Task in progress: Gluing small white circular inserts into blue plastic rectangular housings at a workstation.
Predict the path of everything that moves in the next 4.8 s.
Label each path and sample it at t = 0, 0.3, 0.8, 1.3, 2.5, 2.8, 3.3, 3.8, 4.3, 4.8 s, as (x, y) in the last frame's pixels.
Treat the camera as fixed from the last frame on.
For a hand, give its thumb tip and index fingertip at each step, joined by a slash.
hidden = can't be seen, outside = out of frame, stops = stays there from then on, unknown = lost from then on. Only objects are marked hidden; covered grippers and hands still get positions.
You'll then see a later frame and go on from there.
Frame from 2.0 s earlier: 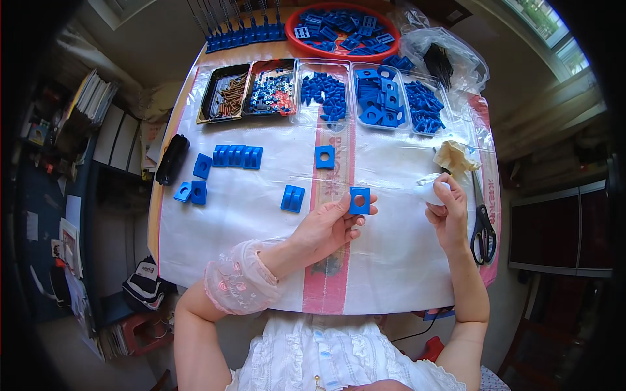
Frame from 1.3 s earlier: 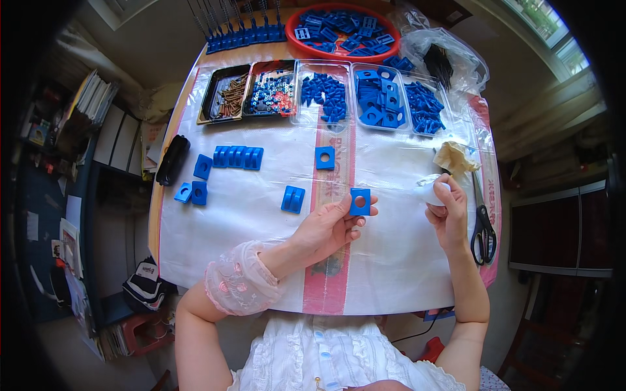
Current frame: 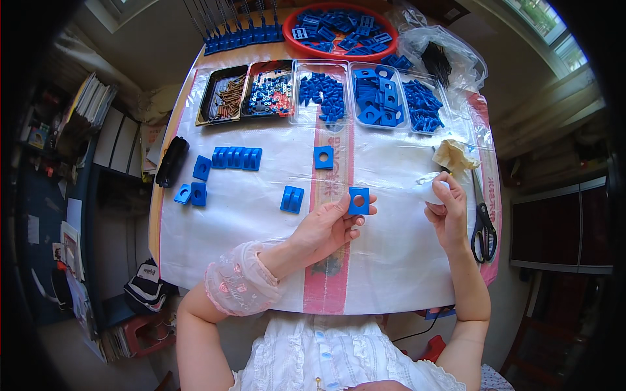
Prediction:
blue square plate with round hole: (359, 201) (358, 200) (353, 195) (352, 195) (352, 195) (352, 195) (352, 195) (350, 193) stops
small white glue bottle: (433, 193) (434, 193) (444, 185) (439, 186) (438, 186) (438, 186) (438, 186) (440, 186) stops
left hand: (346, 191)/(371, 198) (346, 191)/(370, 197) (340, 188)/(365, 191) stops
right hand: (436, 183)/(438, 190) (438, 183)/(439, 189) (455, 175)/(454, 185) (446, 179)/(446, 186) unknown

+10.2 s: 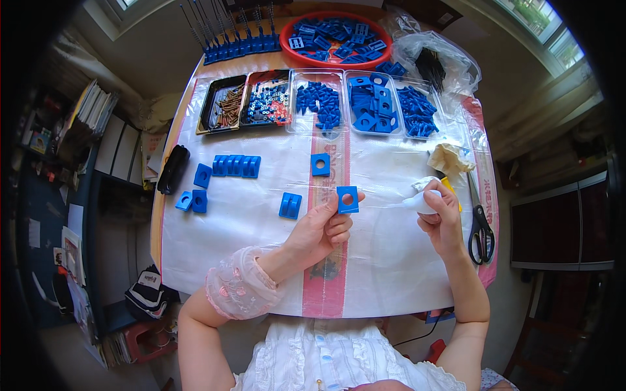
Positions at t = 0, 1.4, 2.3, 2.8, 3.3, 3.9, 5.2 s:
small white glue bottle: (423, 202) hidden (431, 200) (435, 199) (433, 198) (433, 199) (432, 157)

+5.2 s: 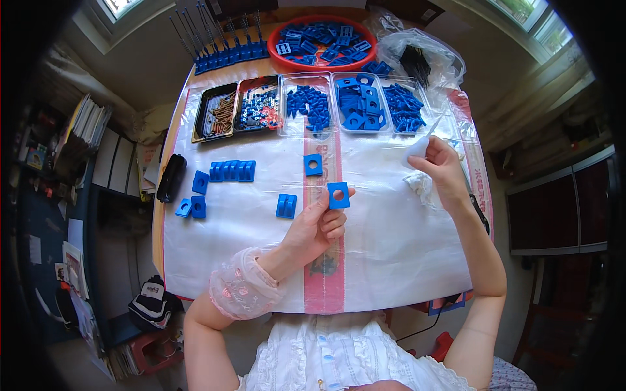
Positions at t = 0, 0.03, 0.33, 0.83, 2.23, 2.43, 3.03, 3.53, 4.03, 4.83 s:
blue square plate with round hole: (338, 195) (338, 195) (337, 195) (337, 195) (338, 196) (341, 198) (365, 214) (358, 219) (360, 225) (365, 216)
small white glue bottle: (419, 150) (414, 151) (387, 155) stops
left hand: (326, 189)/(352, 193) (326, 189)/(352, 193) (326, 189)/(352, 193) (325, 188)/(352, 193) (324, 192)/(345, 191) (327, 193)/(346, 195) (351, 216)/(361, 208) (352, 221)/(365, 219) (349, 228)/(365, 228) (292, 201)/(277, 197)
right hand: (411, 158)/(414, 146) (406, 157)/(410, 145) (385, 163)/(388, 149) (386, 164)/(394, 144) (337, 219)/(332, 181) (339, 222)/(334, 184) (375, 223)/(370, 198) (367, 228)/(366, 202) (367, 240)/(366, 210) (368, 228)/(370, 205)

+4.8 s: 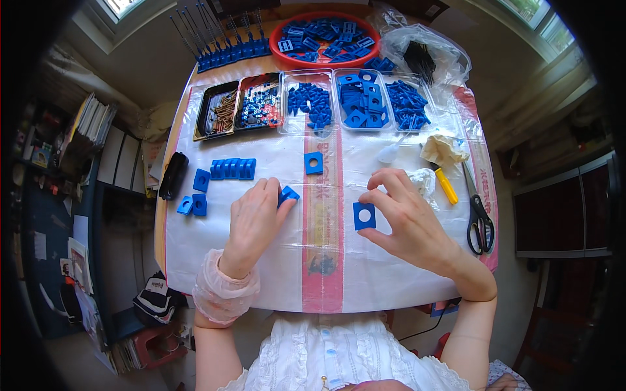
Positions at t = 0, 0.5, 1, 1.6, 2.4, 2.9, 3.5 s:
blue ridged plastic housing: (288, 196) (345, 209) (347, 219) stops
left hand: (292, 199)/(277, 196) (335, 204)/(355, 205) (340, 211)/(361, 211) stops

